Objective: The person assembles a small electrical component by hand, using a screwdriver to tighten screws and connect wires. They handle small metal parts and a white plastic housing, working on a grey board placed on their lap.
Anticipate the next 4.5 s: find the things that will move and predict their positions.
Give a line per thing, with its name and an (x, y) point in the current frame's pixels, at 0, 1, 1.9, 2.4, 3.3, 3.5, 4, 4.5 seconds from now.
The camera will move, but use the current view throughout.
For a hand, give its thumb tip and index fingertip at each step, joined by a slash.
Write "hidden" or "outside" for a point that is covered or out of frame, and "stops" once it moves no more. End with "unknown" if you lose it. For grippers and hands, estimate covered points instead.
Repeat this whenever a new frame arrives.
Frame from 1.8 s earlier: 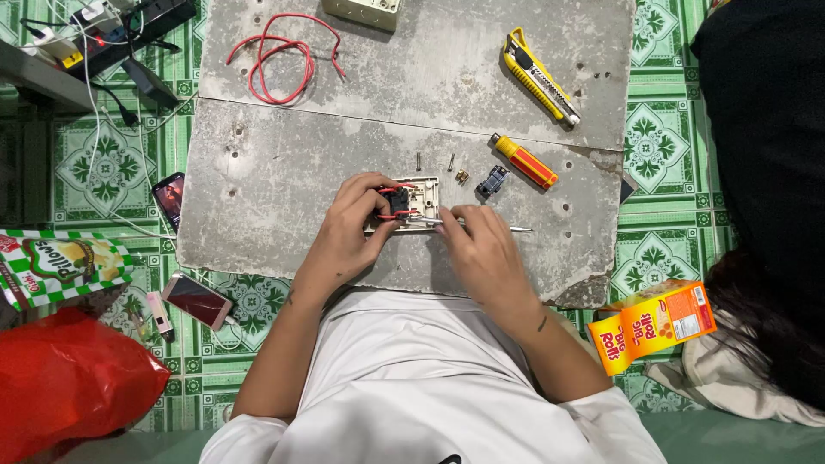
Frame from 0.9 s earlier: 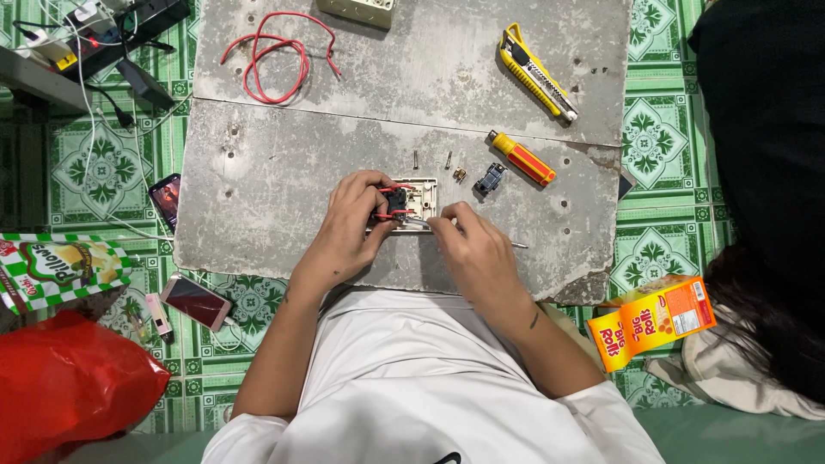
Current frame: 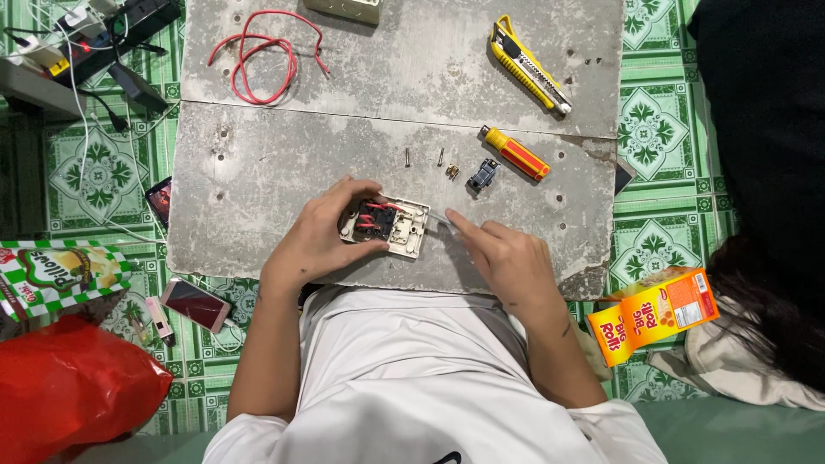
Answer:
white plastic switch housing: (387, 226) (391, 229) (387, 234) (390, 232) (395, 236) (398, 258) (400, 284) (399, 276)
metal screwdriver shaft: (449, 226) (452, 230) (444, 232) (441, 246) (414, 251) (411, 268) (405, 287) (398, 306)
black switch module: (384, 223) (389, 225) (384, 233) (387, 231) (395, 236) (392, 259) (399, 284) hidden
short red jumper wire: (366, 222) (370, 223) (364, 233) (370, 238) (382, 247) (382, 266) (387, 294) hidden
short red jumper wire: (380, 206) (384, 209) (375, 212) (373, 212) (382, 222) (383, 242) (386, 267) (384, 261)
left hand: (382, 248)/(379, 189) (381, 249)/(382, 210) (375, 256)/(366, 220) (390, 261)/(368, 222) (399, 264)/(377, 230) (402, 283)/(380, 251) (400, 311)/(380, 278) (398, 303)/(381, 271)
right hand: (469, 237)/(447, 215) (450, 226)/(444, 215) (440, 226)/(436, 225) (421, 247)/(422, 240) (394, 258)/(400, 254) (402, 273)/(387, 265) (395, 332)/(402, 328) (401, 319)/(373, 307)

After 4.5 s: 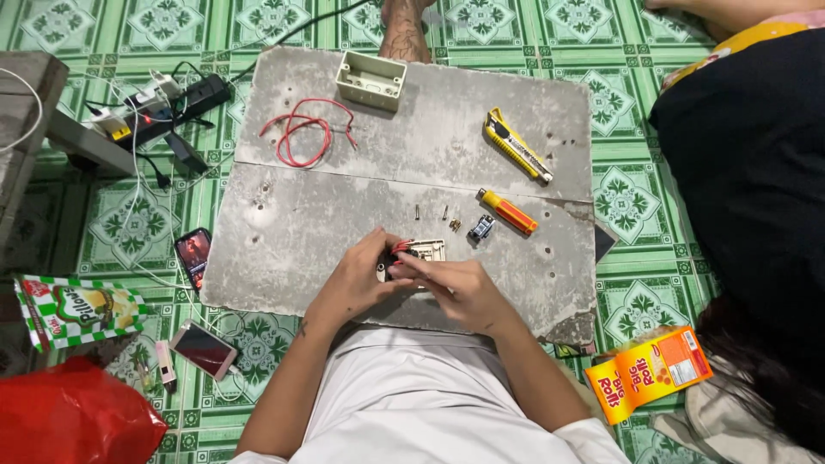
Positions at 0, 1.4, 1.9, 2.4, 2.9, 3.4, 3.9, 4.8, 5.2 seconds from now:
metal screwdriver shaft: (415, 262) hidden (427, 272) (458, 263) (452, 272) (432, 278) (487, 260) (488, 225) (489, 223)
black switch module: hidden (412, 263) (413, 261) (413, 267) (415, 267) (418, 265) (460, 242) (463, 216) (470, 214)
left hand: (409, 287)/(399, 252) (411, 287)/(399, 253) (412, 287)/(402, 257) (413, 287)/(402, 247) (415, 289)/(409, 238) (415, 290)/(411, 236) stops
right hand: (416, 278)/(397, 257) (416, 285)/(424, 281) (428, 280)/(412, 264) (450, 269)/(449, 236) (446, 273)/(440, 270) (430, 282)/(423, 271) (472, 254)/(462, 242) (461, 230)/(464, 219) (472, 222)/(468, 215)

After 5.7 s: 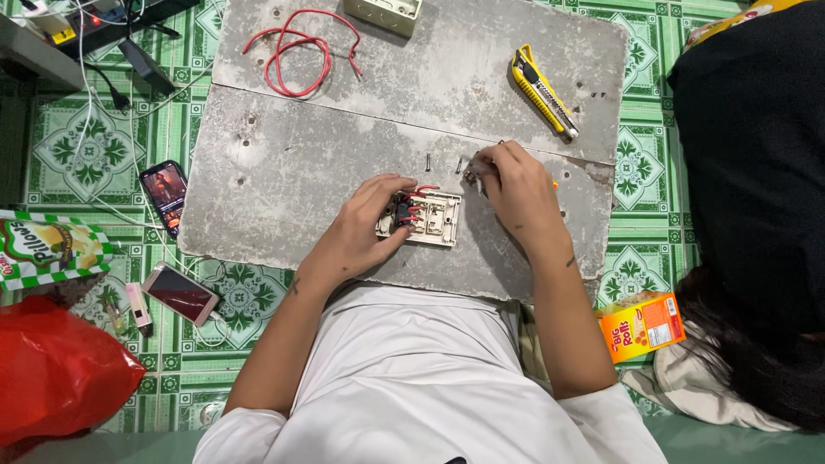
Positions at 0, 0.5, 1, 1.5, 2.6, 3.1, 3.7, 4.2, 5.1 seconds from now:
white plastic switch housing: (420, 217) (420, 221) (423, 223) (422, 223) (432, 181) (429, 176) (424, 177) stops
metal screwdriver shaft: (499, 177) (502, 179) (500, 182) (499, 179) (461, 203) (465, 201) (469, 202) (467, 206) (472, 195)
short red jumper wire: (411, 214) (411, 219) (413, 221) (413, 220) (421, 177) (420, 168) (419, 173) (419, 178) (420, 170)
short red jumper wire: (424, 189) (423, 194) (426, 195) (425, 196) (435, 149) (430, 143) (424, 146) (424, 148) (422, 142)
left hand: (404, 231)/(415, 184) (406, 235)/(416, 188) (409, 235)/(417, 190) (407, 236)/(417, 189) (411, 186)/(420, 177) (411, 172)/(415, 172) (411, 179)/(410, 176) (411, 184)/(412, 180) (413, 176)/(413, 173)
right hand: (481, 172)/(480, 161) (486, 168)/(486, 163) (482, 166)/(489, 167) (489, 159)/(488, 157) (459, 206)/(446, 196) (450, 200)/(442, 189) (450, 193)/(444, 194) (443, 200)/(446, 202) (436, 195)/(437, 182)

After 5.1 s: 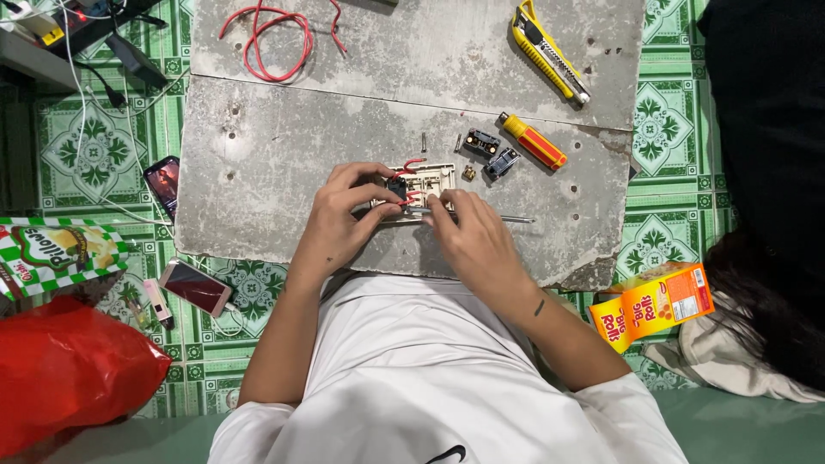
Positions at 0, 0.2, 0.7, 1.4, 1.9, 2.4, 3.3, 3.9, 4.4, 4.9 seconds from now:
white plastic switch housing: (412, 195) (414, 195) (414, 231) (410, 278) (410, 242) (410, 234) stops
metal screwdriver shaft: (468, 214) (468, 218) (469, 250) (462, 298) (460, 269) (460, 259) (461, 254) (456, 258) stops
short red jumper wire: (407, 198) (408, 199) (404, 244) (403, 291) (398, 250) (399, 241) (398, 232) (390, 224) (364, 171) (364, 171)
short red jumper wire: (409, 165) (410, 166) (410, 207) (409, 258) (402, 219) (404, 210) stops
left hand: (399, 204)/(400, 203) (400, 206)/(400, 203) (399, 244)/(401, 243) (395, 290)/(397, 291) (390, 251)/(392, 250) (393, 244)/(393, 242) (393, 238)/(391, 236) (388, 235)/(386, 230) (372, 212)/(375, 173) (386, 247)/(393, 210)
right hand: (429, 213)/(430, 199) (431, 209)/(431, 208) (426, 246)/(422, 239) (419, 291)/(415, 286) (426, 263)/(411, 257) (415, 251)/(412, 244) (416, 240)/(414, 242) (413, 243)/(406, 242) (442, 256)/(428, 237) (429, 259)/(412, 248)

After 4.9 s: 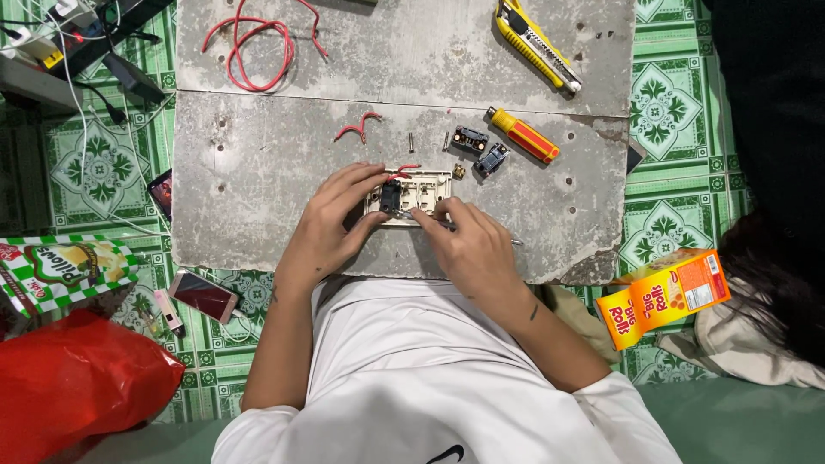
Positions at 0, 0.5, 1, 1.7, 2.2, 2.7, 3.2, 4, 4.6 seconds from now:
white plastic switch housing: (409, 198) (408, 202) (408, 204) (408, 204) (406, 200) (405, 199) (405, 199) (407, 205) (411, 251)
metal screwdriver shaft: (459, 228) (457, 232) (457, 233) (455, 232) (457, 228) (464, 217) (464, 215) (462, 222) (511, 238)
short red jumper wire: (404, 170) (403, 175) (402, 176) (402, 176) (400, 174) (398, 174) (400, 176) (401, 182) (405, 231)
left hand: (386, 213)/(390, 174) (385, 216)/(391, 180) (384, 217)/(390, 181) (385, 217)/(389, 182) (386, 216)/(388, 181) (387, 215)/(387, 180) (387, 220)/(387, 183) (387, 225)/(389, 191) (391, 272)/(394, 241)
right hand: (431, 225)/(414, 215) (432, 227)/(416, 220) (431, 226)/(414, 221) (431, 227)/(415, 220) (435, 221)/(424, 217) (423, 215)/(420, 210) (422, 213)/(418, 213) (420, 215)/(414, 207) (451, 238)/(453, 228)

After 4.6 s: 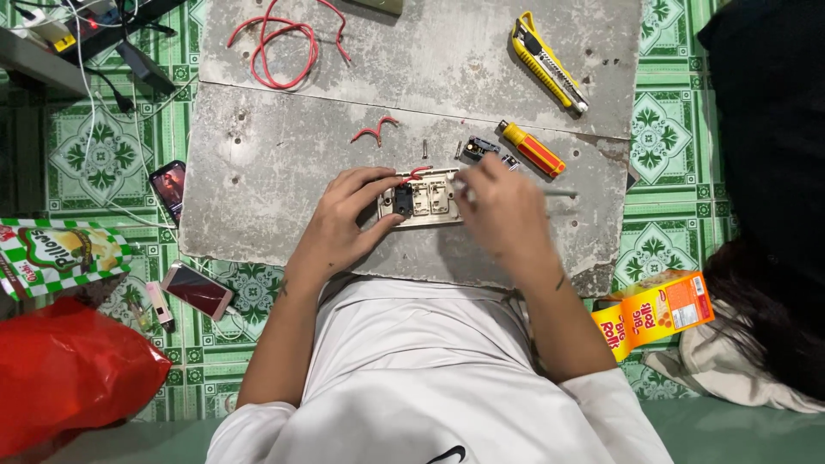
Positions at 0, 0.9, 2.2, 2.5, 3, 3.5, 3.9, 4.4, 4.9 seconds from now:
white plastic switch housing: (420, 197) (405, 185) (406, 179) (406, 181) (407, 181) (414, 178) (415, 179) (413, 184) (412, 188)
metal screwdriver shaft: (513, 192) (460, 201) (455, 188) (455, 190) (456, 181) (463, 178) (467, 177) (467, 181) (464, 185)
short red jumper wire: (416, 173) (411, 153) (409, 138) (409, 141) (408, 141) (410, 141) (411, 146) stops
left hand: (401, 216)/(406, 180) (401, 158)/(405, 150) (401, 147)/(403, 145) (401, 150)/(402, 148) (400, 149)/(402, 147) (402, 151)/(404, 149) stops
right hand: (457, 195)/(459, 182) (471, 218)/(454, 188) (457, 191)/(440, 180) (457, 189)/(438, 179) (440, 178)/(444, 172) (444, 176)/(447, 173) (448, 172)/(451, 169) (444, 176)/(444, 176) (438, 177)/(437, 175)

